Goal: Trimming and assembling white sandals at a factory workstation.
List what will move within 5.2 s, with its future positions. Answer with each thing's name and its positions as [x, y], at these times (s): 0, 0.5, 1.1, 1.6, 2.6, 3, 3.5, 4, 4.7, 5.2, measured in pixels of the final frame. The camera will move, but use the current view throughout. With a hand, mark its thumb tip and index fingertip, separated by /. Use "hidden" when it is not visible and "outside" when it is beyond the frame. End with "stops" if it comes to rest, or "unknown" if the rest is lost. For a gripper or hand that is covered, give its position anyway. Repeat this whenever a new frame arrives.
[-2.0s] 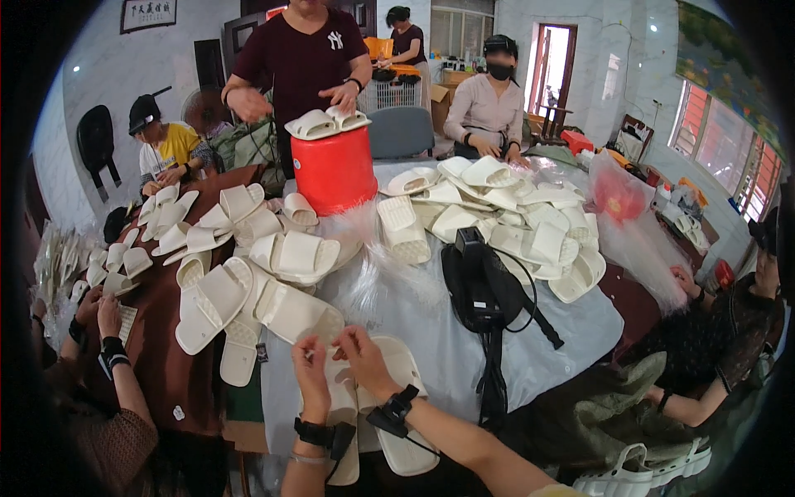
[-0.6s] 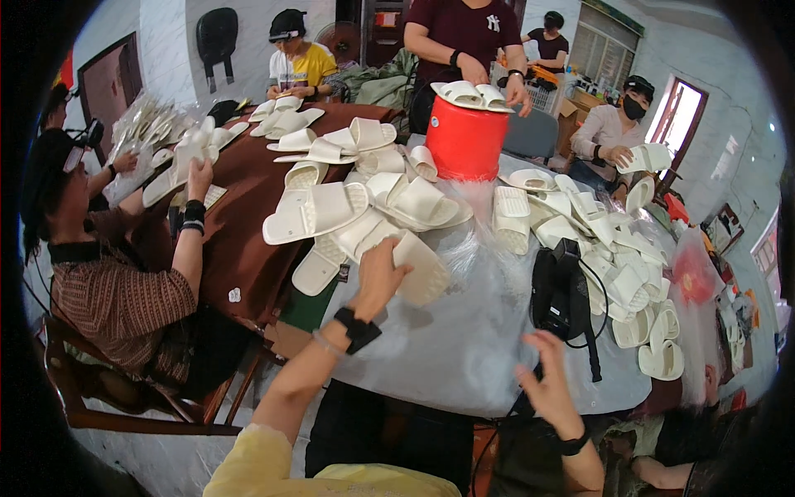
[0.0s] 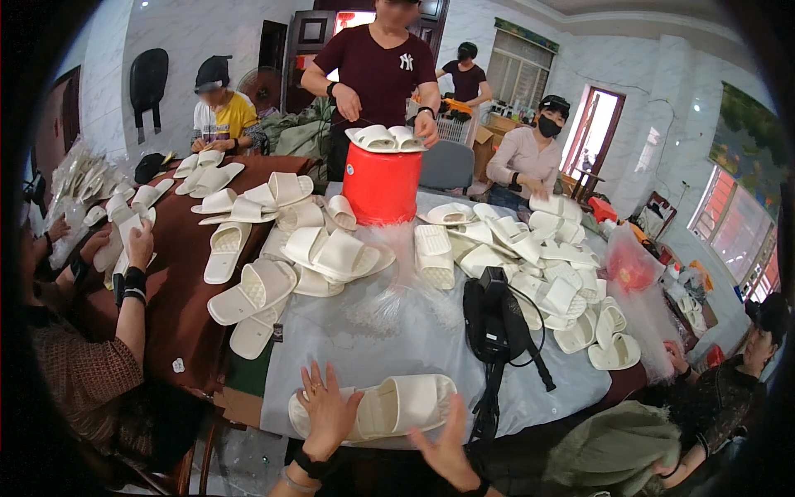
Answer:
white slide sandal: [345, 413] [327, 413] [355, 399] stops
white slide sandal: [400, 405] [440, 402] [407, 395] stops
thin clear plastic tie: hidden hidden hidden hidden [425, 247] [410, 336] [387, 454] [384, 487] [393, 464] [384, 408]
left hand: [358, 392]/[335, 369] [334, 399]/[327, 375] [390, 403]/[382, 361] [390, 366]/[380, 325] [382, 326]/[372, 299] [403, 321]/[407, 301] [362, 443]/[371, 452] [330, 474]/[339, 478] [351, 408]/[359, 410] [355, 402]/[363, 404]
right hand: [410, 429]/[458, 395] [450, 406]/[479, 368] [413, 399]/[399, 359] [428, 293]/[429, 290] [435, 243]/[434, 236] [562, 323]/[554, 313] [420, 443]/[406, 439] [440, 455]/[427, 458] [408, 434]/[410, 444] [412, 384]/[405, 385]

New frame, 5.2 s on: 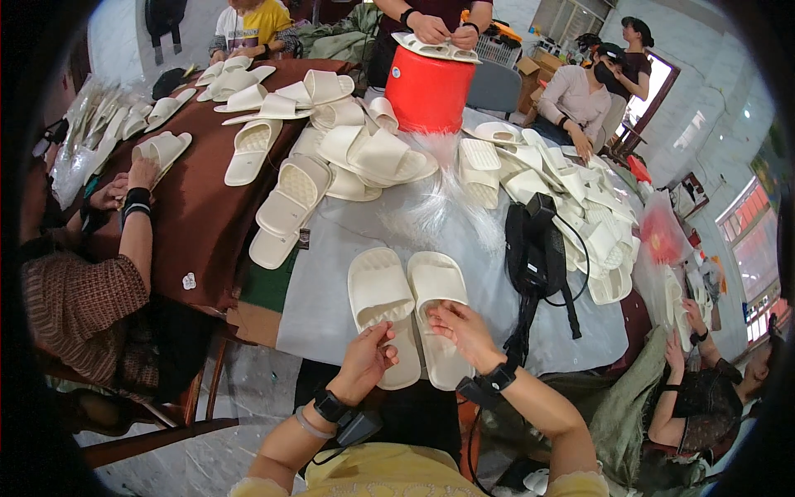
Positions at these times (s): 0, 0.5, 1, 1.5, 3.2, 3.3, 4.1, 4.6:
thin clear plastic tie: [410, 333] [430, 322] [440, 288] hidden [404, 274] [401, 275] [412, 256] [414, 257]
left hand: [380, 323]/[389, 326] [387, 307]/[395, 307] [387, 300]/[395, 299] [382, 308]/[386, 304] [395, 329]/[398, 320] [395, 321]/[397, 310] [408, 254]/[413, 250] [411, 252]/[413, 252]
right hand: [443, 309]/[435, 309] [462, 328]/[455, 320] [480, 266]/[478, 262] [433, 274]/[444, 263] [402, 230]/[399, 239] [404, 233]/[400, 241] [434, 248]/[423, 249] [423, 257]/[421, 254]

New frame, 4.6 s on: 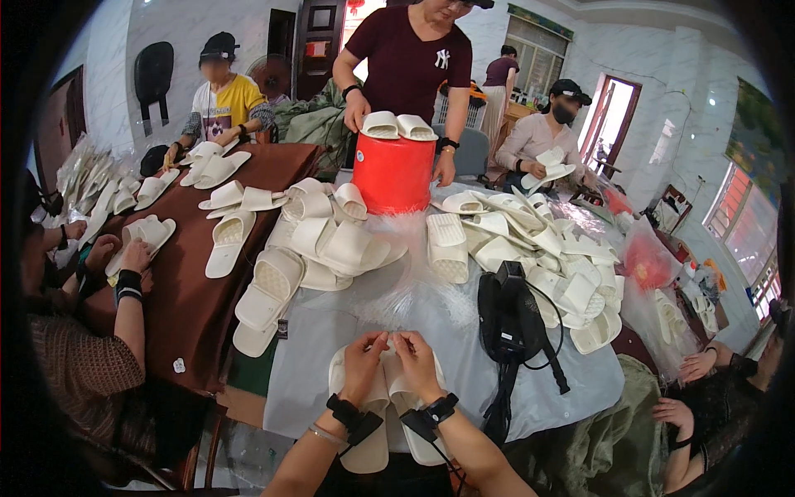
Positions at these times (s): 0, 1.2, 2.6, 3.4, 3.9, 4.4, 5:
left hand: [384, 337]/[387, 336] [386, 340]/[389, 341] [363, 332]/[365, 337] [365, 333]/[367, 332] [368, 339]/[364, 335] [364, 334]/[367, 340] [375, 336]/[378, 334]
right hand: [396, 340]/[395, 337] [394, 343]/[396, 341] [378, 341]/[382, 339] [378, 340]/[381, 338] [375, 341]/[378, 339] [380, 342]/[382, 340] [394, 341]/[394, 340]

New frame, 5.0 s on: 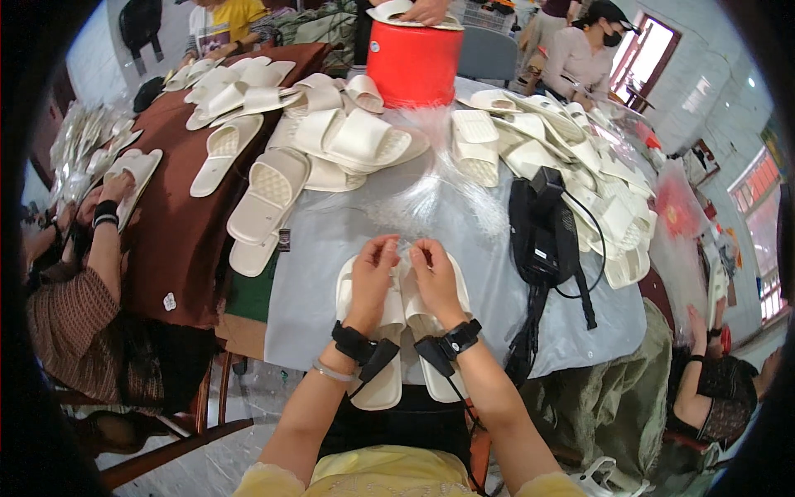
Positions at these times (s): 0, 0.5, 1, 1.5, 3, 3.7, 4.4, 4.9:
left hand: [392, 245]/[395, 241] [388, 248]/[392, 248] [406, 250]/[408, 248] [407, 254]/[407, 254] [397, 251]/[397, 253] [396, 255]/[397, 257] stops

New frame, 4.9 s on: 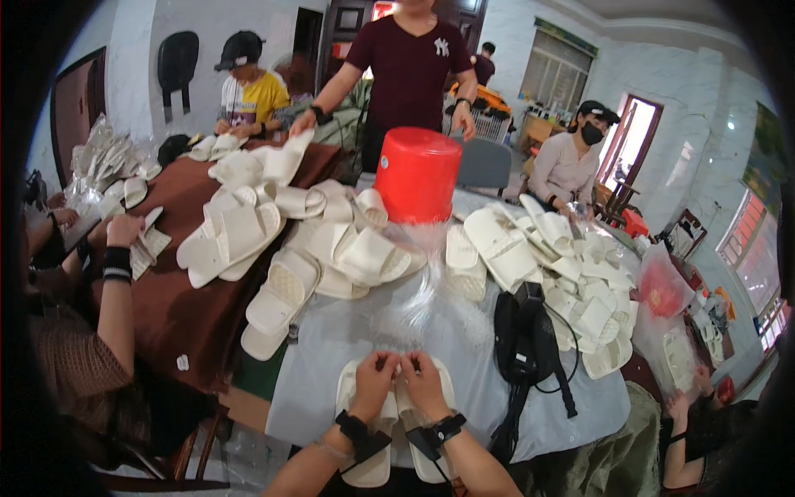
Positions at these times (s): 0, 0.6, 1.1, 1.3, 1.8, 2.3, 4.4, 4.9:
thin clear plastic tie: [400, 362] [402, 355] [407, 355] [407, 353] [408, 352] [406, 341] hidden hidden
left hand: [395, 357]/[396, 359] [393, 348]/[396, 347] [402, 351]/[403, 352] [401, 351]/[402, 353] [402, 350]/[401, 352] [385, 340]/[388, 330] [213, 307]/[207, 307] [428, 465]/[420, 461]
right hand: [404, 360]/[405, 359] [409, 355]/[410, 354] [411, 356]/[411, 356] [411, 356]/[411, 355] [412, 355]/[411, 355] [420, 350]/[418, 352] [432, 346]/[430, 346] [432, 343]/[430, 341]

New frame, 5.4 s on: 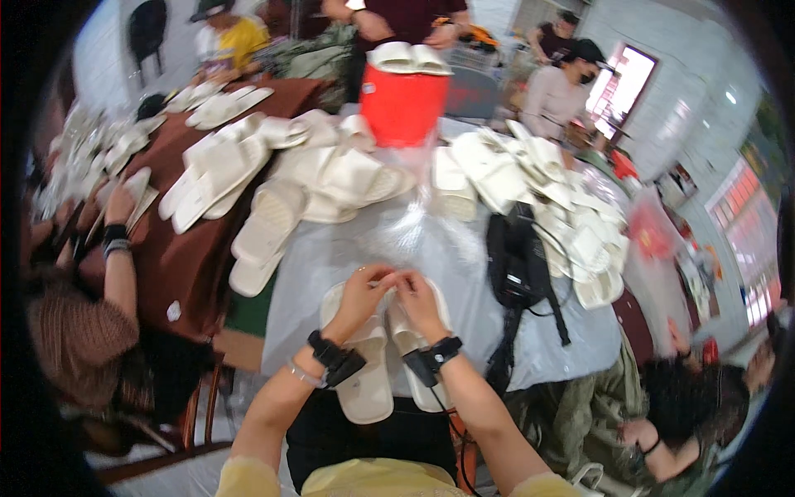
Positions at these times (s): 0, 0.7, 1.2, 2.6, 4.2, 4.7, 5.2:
white slide sandal: [358, 354] [358, 354] [358, 354] [618, 119] hidden hidden hidden
white slide sandal: [420, 344] [420, 344] [420, 344] [607, 164] hidden hidden hidden
white slide sandal: [360, 176] [360, 176] [360, 176] [360, 176] [354, 185] [379, 327] [396, 363]
white slide sandal: [317, 169] [317, 169] [317, 169] [317, 169] [303, 174] [321, 306] [339, 326]
left hand: [389, 277]/[387, 274] [366, 277]/[366, 279] [365, 273]/[363, 278] [330, 335]/[327, 320] [343, 210]/[338, 183] [360, 361]/[355, 323] [342, 359]/[299, 332]
right hand: [395, 281]/[393, 279] [375, 278]/[377, 276] [379, 280]/[382, 277] [680, 195]/[675, 193] [373, 315]/[367, 310] [405, 332]/[391, 322] [416, 381]/[402, 368]

